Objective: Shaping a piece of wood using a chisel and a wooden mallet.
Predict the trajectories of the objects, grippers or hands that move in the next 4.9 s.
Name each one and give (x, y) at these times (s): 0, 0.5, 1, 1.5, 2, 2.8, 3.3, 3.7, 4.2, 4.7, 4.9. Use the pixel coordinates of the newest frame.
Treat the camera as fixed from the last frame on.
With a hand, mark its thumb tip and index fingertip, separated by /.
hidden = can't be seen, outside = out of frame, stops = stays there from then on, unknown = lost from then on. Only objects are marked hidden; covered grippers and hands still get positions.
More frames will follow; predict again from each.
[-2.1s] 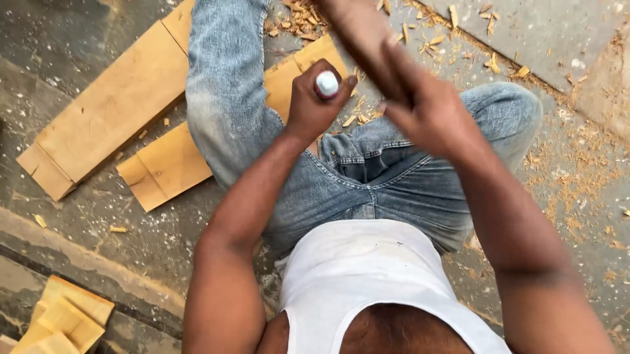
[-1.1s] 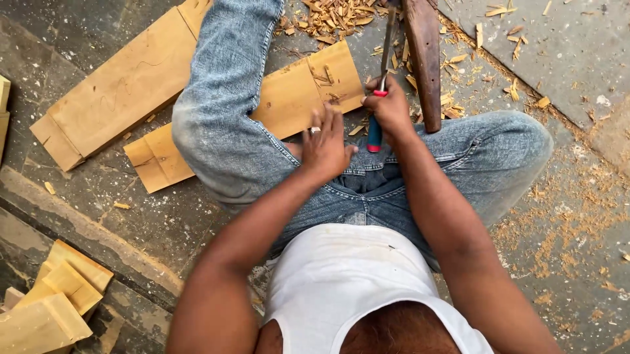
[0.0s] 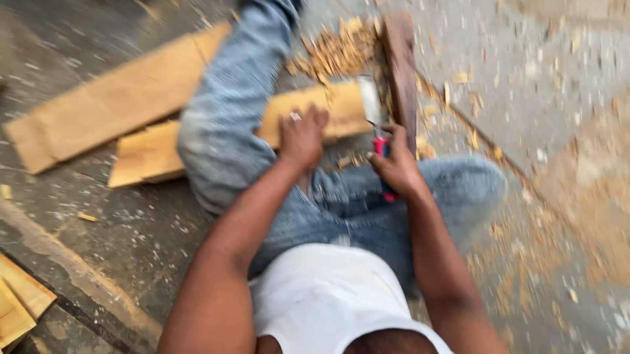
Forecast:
chisel with blue and red handle: (379, 140) (379, 169) (375, 170) (371, 169) (381, 159) (376, 170) (375, 173) (372, 172) (370, 167) (366, 141) (362, 133)
yellow wooden plank with tenon ends: (268, 126) (276, 100) stops
left hand: (314, 139)/(322, 112) (314, 135)/(315, 80) (312, 135)/(315, 81) (312, 133)/(314, 80) (312, 136)/(314, 81) (311, 135)/(314, 80) (313, 134)/(317, 82) (315, 132)/(318, 81) (314, 135)/(319, 81) (314, 121)/(318, 72) (316, 130)/(319, 78)
right hand: (374, 150)/(390, 125) (390, 205)/(393, 181) (386, 208)/(388, 185) (376, 202)/(380, 180) (387, 194)/(392, 169) (385, 203)/(387, 181) (385, 208)/(388, 186) (376, 204)/(379, 183) (377, 190)/(380, 170) (374, 181)/(378, 162) (372, 169)/(375, 148)

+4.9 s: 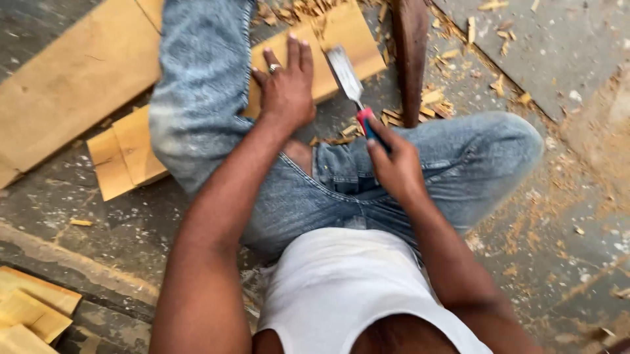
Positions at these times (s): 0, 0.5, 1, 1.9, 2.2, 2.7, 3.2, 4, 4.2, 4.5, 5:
chisel with blue and red handle: (360, 108) (359, 102) (353, 82) (359, 92) (378, 96) (375, 127) (411, 126) (443, 123) (415, 127) (350, 58) (300, 45)
yellow wooden plank with tenon ends: (252, 96) (252, 96) (252, 96) (252, 96) (252, 96) (286, 106) (261, 81) (158, 158) stops
left hand: (305, 105)/(302, 39) (303, 99)/(298, 34) (306, 100)/(303, 36) (312, 104)/(309, 45) (334, 107)/(306, 39) (321, 74)/(287, 34) (281, 37)/outside (348, 139)/(361, 92) (388, 171)/(416, 181) (381, 98)/(379, 74) (346, 65)/(326, 40)
right hand: (375, 150)/(376, 125) (374, 147)/(374, 122) (362, 117)/(364, 93) (365, 118)/(365, 93) (380, 136)/(387, 107) (379, 162)/(386, 134) (405, 173)/(408, 138) (436, 171)/(427, 138) (410, 160)/(395, 126) (437, 143)/(414, 124) (392, 90)/(416, 76)

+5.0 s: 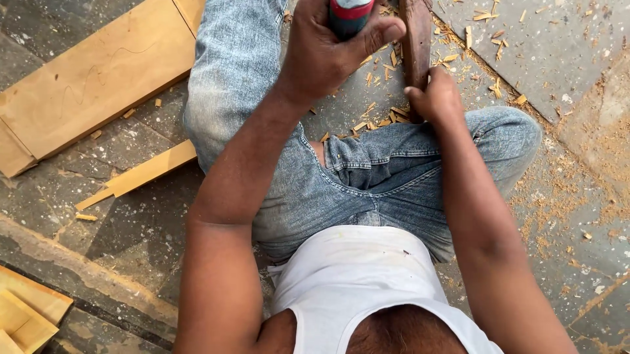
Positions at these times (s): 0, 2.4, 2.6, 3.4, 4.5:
chisel with blue and red handle: (350, 14) (381, 15) (388, 13) (409, 19) (400, 46)
dark wooden mallet: (417, 47) hidden (604, 86) (618, 88) (595, 88)
left hand: (393, 30)/(374, 10) (422, 24)/(401, 11) (428, 22)/(413, 4) (435, 36)/(424, 6) (429, 55)/(415, 32)

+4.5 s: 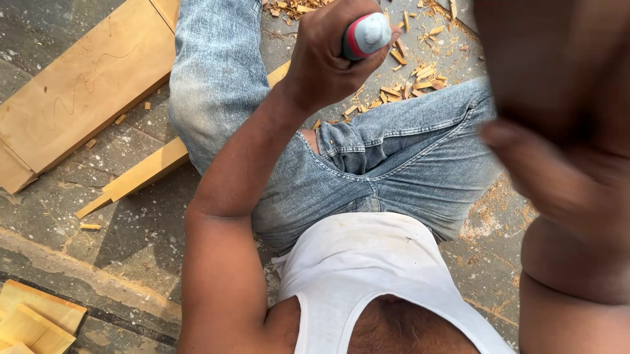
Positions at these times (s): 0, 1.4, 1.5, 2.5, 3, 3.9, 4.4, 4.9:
chisel with blue and red handle: (366, 37) (314, 39) (318, 46) (310, 55) (304, 20) (295, 90) (374, 83) (369, 60)
dark wooden mallet: (551, 64) (350, 30) (355, 33) (331, 30) (429, 37) (434, 22) (425, 39) (425, 39)
left hand: (398, 43)/(379, 21) (351, 30)/(341, 26) (349, 32)/(342, 26) (343, 42)/(336, 33) (345, 29)/(331, 23) (348, 102)/(319, 73) (159, 177)/(122, 143) (184, 170)/(179, 154)
right hand: (465, 120)/(493, 93) (399, 117)/(398, 28) (398, 119)/(401, 25) (394, 131)/(390, 43) (419, 67)/outside (397, 83)/(399, 81) (357, 74)/(356, 60) (353, 48)/(351, 45)

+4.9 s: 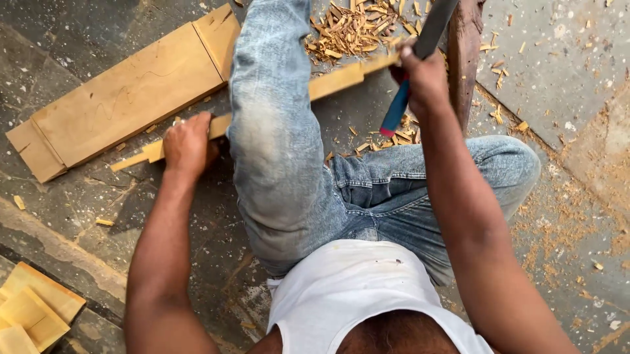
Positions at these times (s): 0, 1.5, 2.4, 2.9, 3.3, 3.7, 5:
chisel with blue and red handle: (415, 64) (417, 112) (409, 107) (403, 106) (400, 104) (400, 97) (385, 78)
dark wooden mallet: (465, 54) (468, 44) (613, 236) (582, 190) (560, 101) (548, 110) hidden
yellow wooden plank with tenon ends: (226, 125) (279, 97) stops
left hand: (208, 139)/(207, 122) (468, 113)/(486, 87) (457, 111)/(458, 86) (451, 104)/(450, 85) (438, 97)/(442, 92) (439, 85)/(443, 74) (442, 74)/(432, 54)
right hand: (403, 49)/(401, 46) (483, 60)/(469, 67) (602, 179)/(592, 167) (597, 173)/(596, 163) (504, 181)/(517, 166) (509, 189)/(522, 173) unknown

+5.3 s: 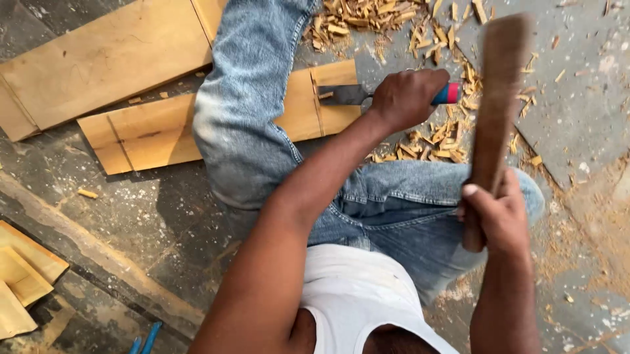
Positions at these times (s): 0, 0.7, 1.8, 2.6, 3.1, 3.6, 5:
chisel with blue and red handle: (388, 94) (391, 63) (294, 32) (288, 33) (299, 37) (305, 39) (390, 99)
dark wooden mallet: (496, 113) hidden (456, 95) (456, 95) (456, 95) (456, 95) (510, 143)
yellow wooden plank with tenon ends: (187, 126) (187, 126) (187, 126) (203, 136) (205, 146) stops
left hand: (434, 83)/(440, 79) (442, 60)/(440, 40) (343, 38)/(326, 24) (340, 31)/(315, 30) (344, 37)/(321, 32) (351, 43)/(322, 36) (421, 122)/(399, 108)

